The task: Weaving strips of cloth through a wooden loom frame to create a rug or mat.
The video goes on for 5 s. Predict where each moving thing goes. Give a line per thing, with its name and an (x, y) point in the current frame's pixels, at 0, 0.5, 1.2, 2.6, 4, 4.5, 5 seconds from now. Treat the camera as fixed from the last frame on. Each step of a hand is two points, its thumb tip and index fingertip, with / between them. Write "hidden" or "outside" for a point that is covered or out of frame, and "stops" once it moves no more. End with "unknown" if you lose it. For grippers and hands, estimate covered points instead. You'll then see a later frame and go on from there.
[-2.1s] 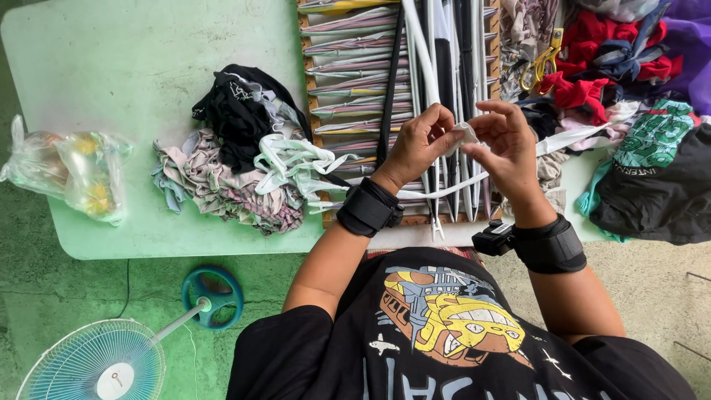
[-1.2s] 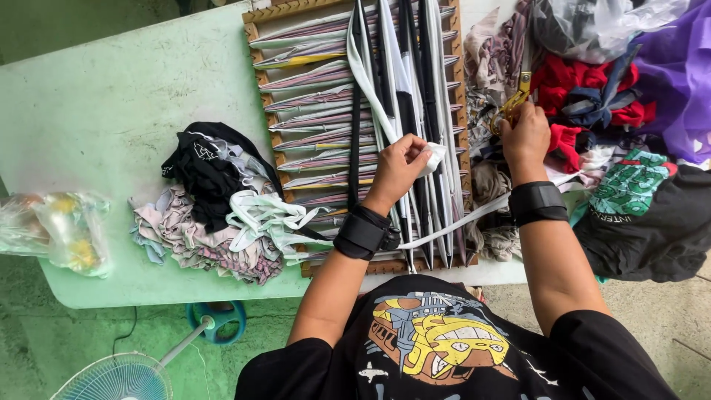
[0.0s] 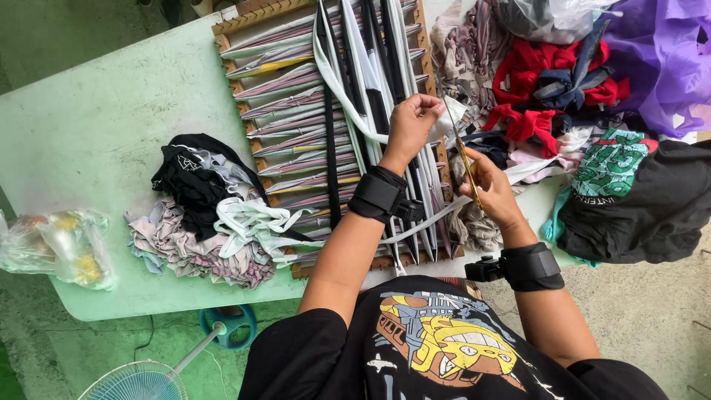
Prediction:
gold-handled scissors: (464, 161) (463, 159) (465, 154) (462, 161) (457, 123) stops
white cloth strip: (342, 98) (342, 96) (342, 97) (344, 101) (307, 152) (312, 153) (376, 143)
long tangled white cloth strip: (253, 226) (253, 226) (253, 226) (253, 226) (253, 226) (253, 226) (254, 210)
left hand: (442, 105)/(441, 105) (439, 107)/(438, 106) (449, 119)/(448, 120) (448, 121)/(447, 122) (301, 212)/(304, 209) (313, 210)/(315, 206) (349, 207)/(345, 204)
right hand: (458, 190)/(463, 151) (455, 186)/(461, 150) (458, 180)/(463, 151) (456, 179)/(460, 153) (330, 191)/(325, 186) (315, 216)/(321, 214) (377, 202)/(383, 197)

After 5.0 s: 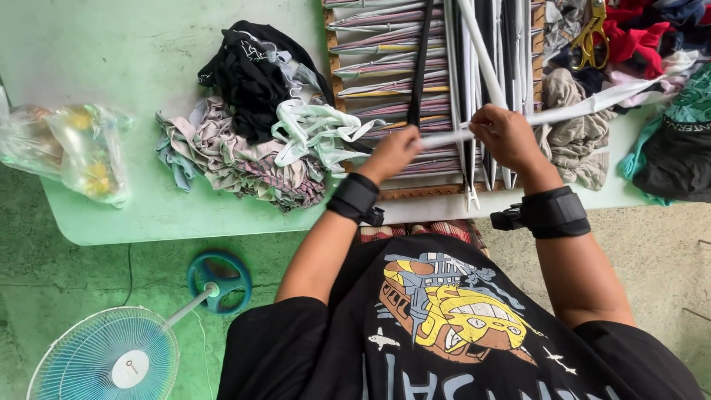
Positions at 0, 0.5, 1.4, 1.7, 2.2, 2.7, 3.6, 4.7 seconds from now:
white cloth strip: (484, 61) (486, 58) (552, 36) (511, 45) (473, 58) (459, 54) (450, 34) (450, 29)
left hand: (418, 146)/(414, 143) (309, 155)/(305, 153) (366, 177)/(361, 176) (396, 125)/(396, 127) (401, 115)/(398, 115) (393, 122)/(393, 123) (432, 111)/(427, 112) (424, 110)/(421, 107)
right hand: (468, 128)/(474, 126) (473, 127)/(477, 121) (566, 115)/(571, 115) (519, 116)/(525, 119) (469, 133)/(474, 129) (441, 134)/(446, 130) (449, 99)/(450, 101) (440, 92)/(441, 96)

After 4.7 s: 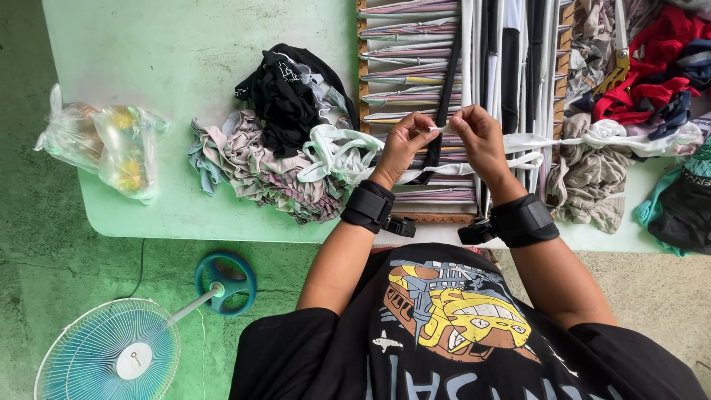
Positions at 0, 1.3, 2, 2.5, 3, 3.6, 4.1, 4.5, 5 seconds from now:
left hand: (436, 133)/(434, 130) (426, 120)/(428, 120) (437, 142)/(439, 139) (440, 145)/(438, 140) (434, 135)/(434, 135) (435, 132)/(431, 132) (429, 134)/(434, 139) (438, 135)/(441, 138) (439, 129)/(440, 133)
right hand: (453, 118)/(453, 122) (437, 141)/(438, 138) (445, 131)/(443, 123) (446, 132)/(446, 132) (438, 142)/(440, 137) (444, 137)/(445, 131) (443, 144)/(442, 138) (449, 139)/(449, 137) (450, 151)/(449, 145)

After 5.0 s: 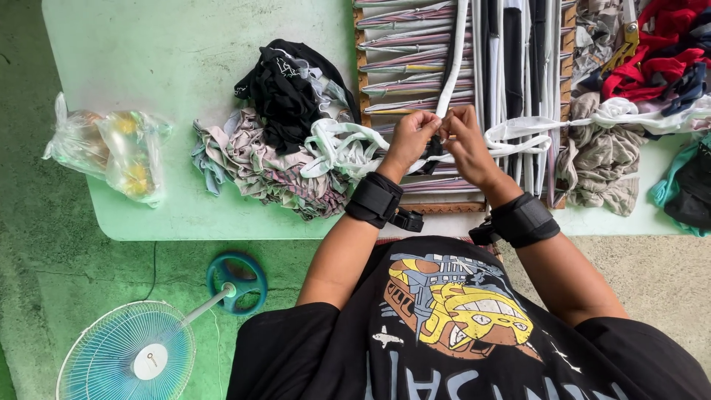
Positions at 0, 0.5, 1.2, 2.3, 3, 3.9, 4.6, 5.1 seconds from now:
gold-handled scissors: (629, 42) (629, 42) (629, 42) (629, 42) (629, 42) (662, 2) (621, 55) (614, 59)
white cloth strip: (457, 61) (459, 66) (471, 68) (468, 40) (463, 22) (466, 6) (459, 17) (457, 16)
long tangled white cloth strip: (342, 147) (339, 146) (337, 144) (328, 137) (335, 131) (346, 125) stops
left hand: (438, 119)/(440, 123) (438, 125)/(439, 122) (424, 138)/(415, 139) (446, 126)/(441, 133) (455, 101)/(452, 99) (555, 52)/(552, 53) (560, 57)/(557, 54) (562, 58)/(559, 57)
right hand: (449, 142)/(448, 136) (445, 123)/(432, 137) (443, 140)/(448, 137) (476, 114)/(480, 107) (595, 102)/(593, 102) (599, 83)/(618, 59) (555, 130)/(573, 88) (557, 127)/(570, 95)

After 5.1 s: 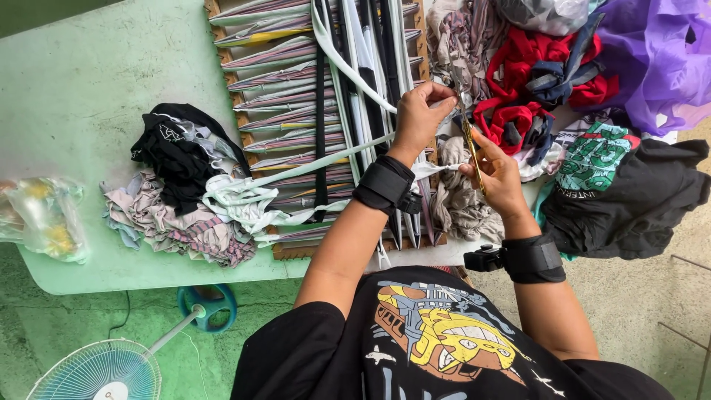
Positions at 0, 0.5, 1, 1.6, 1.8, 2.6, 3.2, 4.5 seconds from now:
gold-handled scissors: (469, 142) (468, 143) (476, 132) (485, 97) (495, 94) (475, 151) (490, 113) (395, 169)
white cloth strip: (342, 64) (344, 67) (346, 66) (350, 71) (347, 70) (349, 69) (350, 76) (280, 150)
left hand: (455, 99)/(452, 97) (454, 100)/(453, 97) (446, 101)/(443, 101) (457, 125)/(470, 110) (460, 120)/(461, 115) (463, 110)/(459, 103) (422, 138)/(421, 137) (285, 223)/(285, 203)
right hand: (459, 169)/(471, 131) (466, 170)/(471, 135) (469, 163)/(478, 128) (464, 123)/(490, 87) (472, 123)/(504, 88) (465, 175)/(474, 142) (478, 132)/(494, 99) (354, 238)/(353, 234)

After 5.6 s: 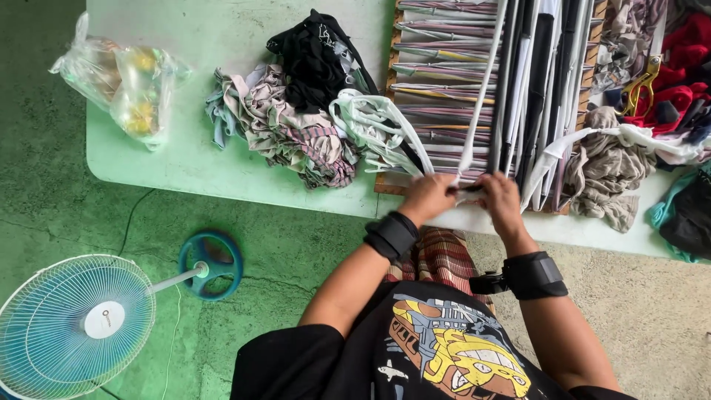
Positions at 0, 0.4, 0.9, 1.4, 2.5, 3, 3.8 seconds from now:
white cloth strip: (484, 87) (457, 82) (398, 74) (363, 71) (458, 114) (484, 127) (449, 90)
long tangled white cloth strip: (375, 128) (346, 108) (277, 107) (275, 106) (294, 110) (296, 111) (286, 110)
black cloth strip: (478, 187) (478, 168) (455, 177) (473, 170) (477, 220) (485, 191) (458, 223)
left hand: (454, 198)/(452, 189) (356, 115)/(355, 105) (348, 141)/(352, 132) (320, 133)/(322, 145) (447, 190)/(446, 187) (465, 238)/(452, 248) (433, 149)/(439, 149)
right hand: (484, 176)/(478, 183) (527, 165)/(519, 170) (479, 177)/(473, 178) (505, 168)/(502, 174) (498, 188)/(494, 192) (482, 190)/(475, 190) (477, 187)/(465, 186)

